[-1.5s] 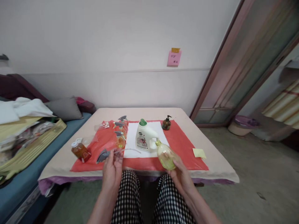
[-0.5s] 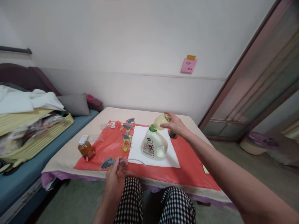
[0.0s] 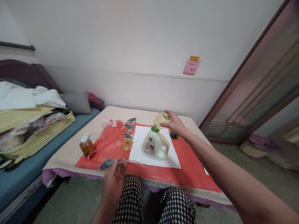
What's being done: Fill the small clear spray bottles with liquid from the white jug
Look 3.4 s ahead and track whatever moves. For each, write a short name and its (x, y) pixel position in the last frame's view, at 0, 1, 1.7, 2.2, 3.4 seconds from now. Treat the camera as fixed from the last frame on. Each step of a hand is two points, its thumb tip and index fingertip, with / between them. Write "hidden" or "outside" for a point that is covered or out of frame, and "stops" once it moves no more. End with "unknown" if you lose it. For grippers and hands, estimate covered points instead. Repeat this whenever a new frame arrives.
clear yellowish spray bottle: (162, 120) (173, 140) (171, 163) (167, 171) (164, 177)
grey spray head with tube: (108, 164) (114, 160) (126, 152) (138, 156) (137, 157)
left hand: (117, 161)/(119, 159) (122, 157)/(124, 155) (136, 148)/(138, 148) (152, 159)/(150, 154) (154, 163)/(158, 158)
right hand: (160, 124)/(163, 111) (180, 139)/(177, 141) (182, 164)/(176, 158) (171, 184)/(177, 162) (169, 191)/(173, 169)

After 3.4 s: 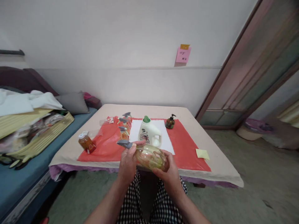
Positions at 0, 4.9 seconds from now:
clear yellowish spray bottle: (149, 158) (120, 148)
grey spray head with tube: (125, 144) (117, 140)

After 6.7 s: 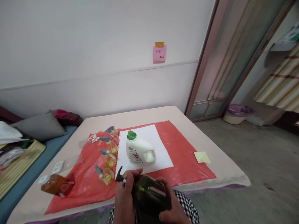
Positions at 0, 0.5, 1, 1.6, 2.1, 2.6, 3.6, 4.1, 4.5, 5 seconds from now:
dark green bottle: (150, 195) (154, 190) (153, 194) (161, 155) (147, 131) (136, 126) (145, 131) (160, 165) (153, 176) (147, 198)
black pump head with tube: (120, 177) (130, 172) (132, 175) (116, 177) (130, 187) (132, 188) (134, 190) (105, 174) (121, 177) (123, 181)
left hand: (133, 172)/(139, 172) (142, 181)/(138, 166) (140, 181)/(139, 173) (121, 174)/(119, 175) (136, 185)/(134, 182) (138, 187)/(137, 188) (141, 189)/(139, 186) (109, 173)/(109, 171) (128, 180)/(123, 172) (129, 185)/(130, 177)
right hand: (163, 222)/(155, 181) (169, 193)/(153, 174) (171, 198)/(158, 178) (172, 158)/(167, 147) (150, 129)/(152, 122) (136, 128)/(137, 115) (150, 128)/(153, 121) (167, 160)/(164, 161) (163, 172)/(159, 165) (155, 186)/(148, 186)

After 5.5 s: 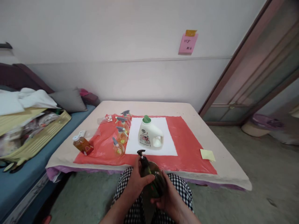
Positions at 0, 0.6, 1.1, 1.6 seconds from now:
dark green bottle: (155, 179) (136, 156) (139, 146) hidden
black pump head with tube: (142, 154) (129, 146) (132, 139) hidden
white jug with green spout: (150, 134) (151, 133) (161, 124) (163, 119)
left hand: (154, 176)/(146, 158) (137, 153)/(128, 146) (140, 145)/(133, 139) unknown
right hand: (160, 170)/(148, 181) (161, 143)/(163, 138) (167, 131)/(168, 130) (168, 124)/(172, 125)

